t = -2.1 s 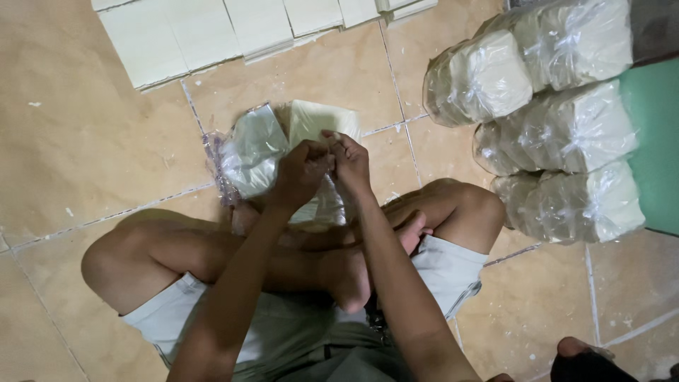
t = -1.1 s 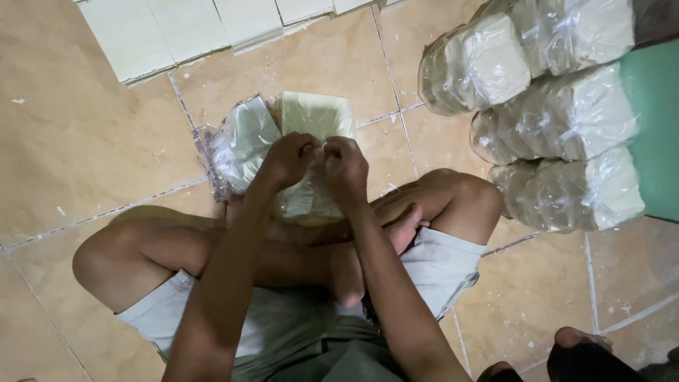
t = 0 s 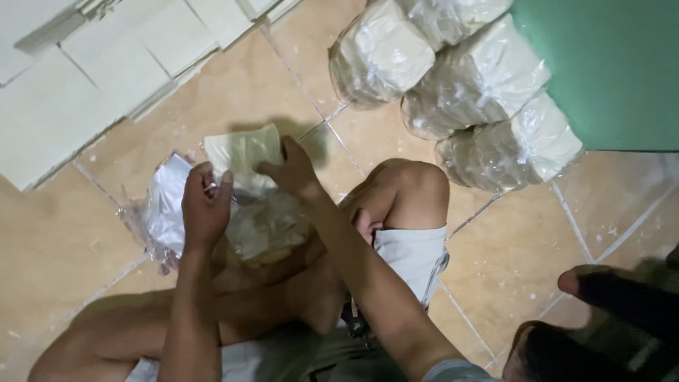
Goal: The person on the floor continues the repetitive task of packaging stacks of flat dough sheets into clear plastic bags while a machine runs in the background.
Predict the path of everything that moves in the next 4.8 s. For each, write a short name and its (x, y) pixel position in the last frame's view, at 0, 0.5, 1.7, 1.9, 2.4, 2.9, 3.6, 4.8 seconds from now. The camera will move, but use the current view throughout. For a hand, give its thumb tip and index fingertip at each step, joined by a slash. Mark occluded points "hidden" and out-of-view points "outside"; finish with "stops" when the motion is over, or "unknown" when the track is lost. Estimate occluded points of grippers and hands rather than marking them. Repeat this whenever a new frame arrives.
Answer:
bagged stack of dough sheets: (244, 157) (400, 45) stops
clear plastic bag: hidden hidden (298, 193) (286, 173) (305, 191) (334, 201) (296, 202) (243, 184)
left hand: (228, 178)/(213, 177) (392, 41)/(365, 2) (267, 231)/(257, 218) (249, 218)/(245, 217) (275, 285)/(248, 254) (242, 258)/(235, 283) (267, 243)/(253, 241) (145, 225)/(128, 248)
right hand: (256, 172)/(272, 159) (409, 89)/(403, 88) (286, 195)/(290, 187) (278, 219)/(282, 233) (271, 235)/(276, 229) (308, 210)/(315, 197) (254, 240)/(256, 246) (292, 211)/(298, 217)

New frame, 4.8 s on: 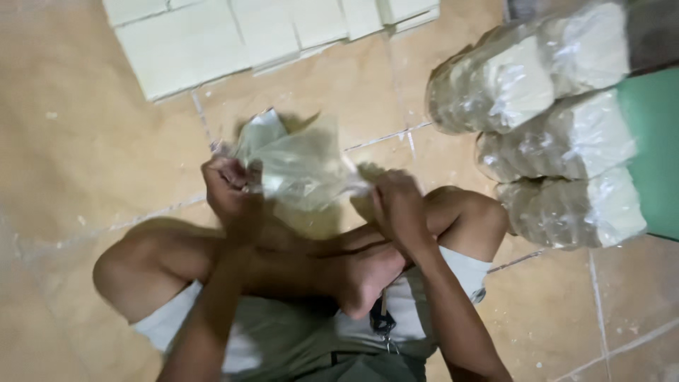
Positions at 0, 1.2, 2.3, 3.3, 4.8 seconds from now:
clear plastic bag: (302, 164) (315, 220) (315, 220) (315, 174) (326, 160)
stack of flat dough sheets: (408, 7) outside (372, 102) (444, 228) (343, 187)
left hand: (254, 163)/(236, 177) outside (365, 114)/(353, 108) (297, 200)/(283, 206) (327, 231)/(324, 237)
right hand: (374, 196)/(378, 202) outside (387, 105)/(370, 106) (430, 217)/(420, 192) (357, 178)/(361, 176)

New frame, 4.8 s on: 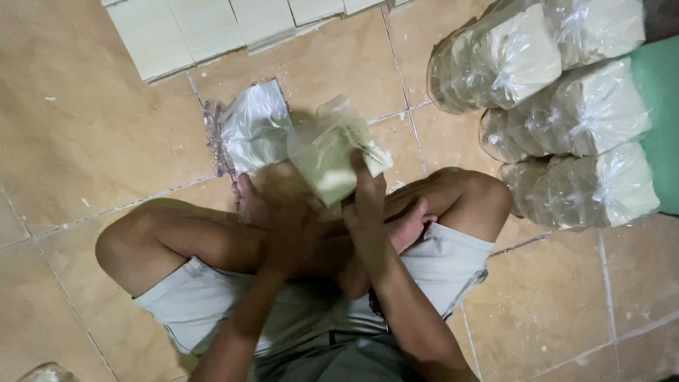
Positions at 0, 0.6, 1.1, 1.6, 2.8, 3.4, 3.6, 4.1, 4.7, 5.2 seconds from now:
clear plastic bag: (327, 143) (317, 160) (311, 174) (342, 160) (347, 169) (342, 139) (340, 138) (345, 138) (346, 110) (341, 108)
stack of flat dough sheets: (337, 161) (339, 167) (324, 181) (343, 157) (333, 166) (332, 134) (332, 135) (340, 143) (344, 103) (340, 100)
left hand: (323, 209)/(321, 216) (352, 223)/(343, 213) (351, 129)/(350, 135) (335, 190)/(294, 191) (346, 133)/(323, 125) (369, 184)/(353, 189) (375, 192)/(378, 196) (352, 187)/(361, 194) (340, 171)/(337, 174) (359, 185)/(351, 182)
right hand: (354, 154)/(359, 153) (378, 189)/(404, 190) (335, 205)/(344, 160) (391, 131)/(434, 196) (341, 145)/(366, 143) (378, 140)/(377, 138) (383, 140)/(419, 125) (413, 127)/(412, 115) (403, 141)/(431, 106) (357, 164)/(365, 167)

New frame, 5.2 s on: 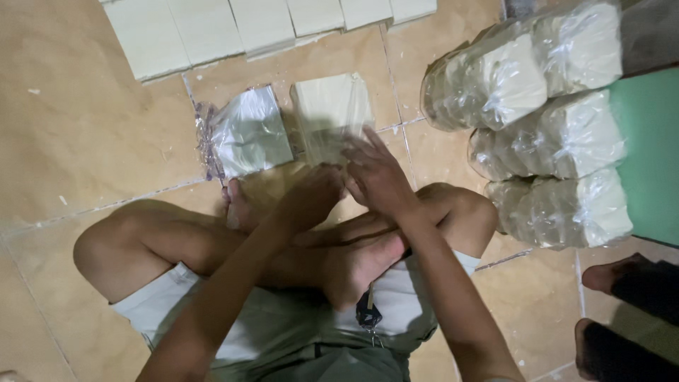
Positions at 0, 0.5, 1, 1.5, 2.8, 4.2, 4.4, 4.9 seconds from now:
clear plastic bag: (332, 119) (331, 104) (337, 96) (333, 98) (334, 106) (338, 99) stops
stack of flat dough sheets: (332, 114) (331, 101) (337, 93) (333, 96) (334, 103) (338, 96) stops
left hand: (347, 198)/(339, 195) (328, 142)/(326, 130) (333, 132)/(335, 136) (336, 134)/(331, 142) (325, 146)/(325, 150) (334, 138)/(333, 139) (333, 129)/(331, 130) (333, 140)/(334, 139)
right hand: (346, 177)/(354, 181) (344, 137)/(341, 121) (332, 140)/(334, 139) (348, 118)/(344, 125) (342, 152)/(341, 150) (340, 121)/(332, 120) (342, 133)/(353, 109) (343, 141)/(357, 106)

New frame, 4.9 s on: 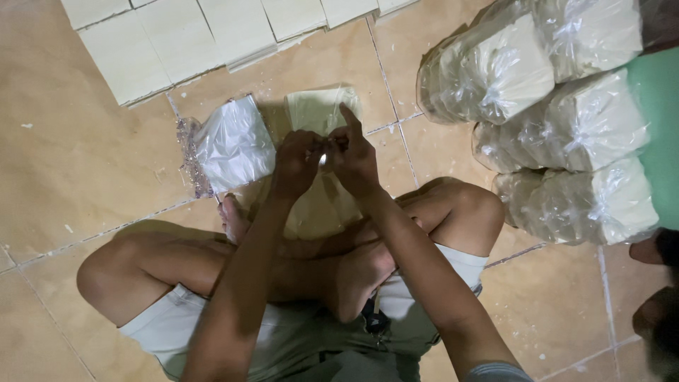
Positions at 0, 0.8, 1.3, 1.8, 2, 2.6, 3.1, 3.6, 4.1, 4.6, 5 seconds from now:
clear plastic bag: (323, 114) (321, 115) (327, 116) (326, 131) (348, 151) (473, 153) stops
stack of flat dough sheets: (323, 111) (321, 113) (327, 114) (327, 129) (349, 149) (473, 153) stops
pack of empty plastic bags: (230, 144) (230, 144) (230, 144) (230, 144) (230, 144) (230, 144) (230, 144) (230, 144) (228, 147) (248, 147) (257, 161)
left hand: (324, 150)/(325, 150) (322, 149)/(320, 145) (305, 137)/(295, 136) (306, 146)/(294, 132) (338, 148)/(320, 142) (463, 152)/(450, 144) (470, 136)/(460, 133) (252, 160)/(227, 141) (182, 181)/(194, 167) (211, 172)/(207, 176) (228, 183)/(229, 172)
right hand: (335, 150)/(345, 113) (328, 149)/(331, 152) (338, 138)/(361, 130) (333, 141)/(353, 130) (373, 160)/(384, 143) (490, 169)/(505, 174) (498, 163)/(492, 184) (473, 180)/(470, 194) (238, 299)/(241, 317) (229, 289)/(234, 281) (284, 201)/(282, 188)

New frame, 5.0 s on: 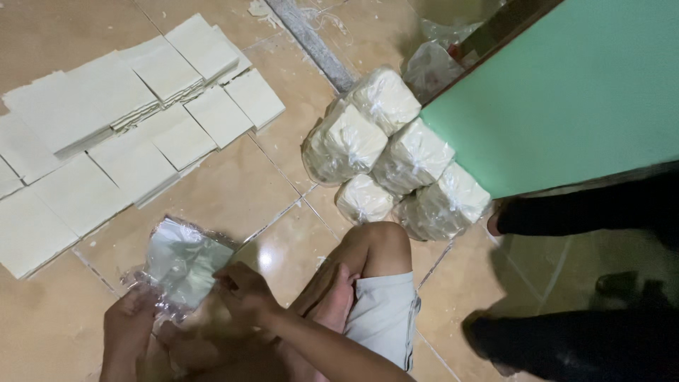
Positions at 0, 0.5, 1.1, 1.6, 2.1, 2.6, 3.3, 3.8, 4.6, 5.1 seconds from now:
clear plastic bag: (170, 281) (182, 289) (144, 324) outside (227, 307) (262, 279) (213, 286) (216, 287) (223, 290) (218, 296)
pack of empty plastic bags: (186, 262) (194, 263) (73, 348) stops
left hand: (159, 302)/(158, 292) (178, 299)/(174, 291) (143, 354)/(129, 345) outside (226, 329)/(214, 313) (227, 286)/(233, 292) (236, 293)/(214, 296) (227, 303)/(222, 295) (226, 297)/(221, 302) (232, 302)/(215, 301)
right hand: (221, 293)/(216, 283) (218, 289)/(221, 279) (223, 281)/(229, 278) (235, 270)/(229, 275) (239, 278)/(242, 289) (292, 251)/(273, 263) (236, 298)/(235, 287) (233, 280)/(239, 294) (238, 282)/(242, 291) (232, 294)/(242, 299)

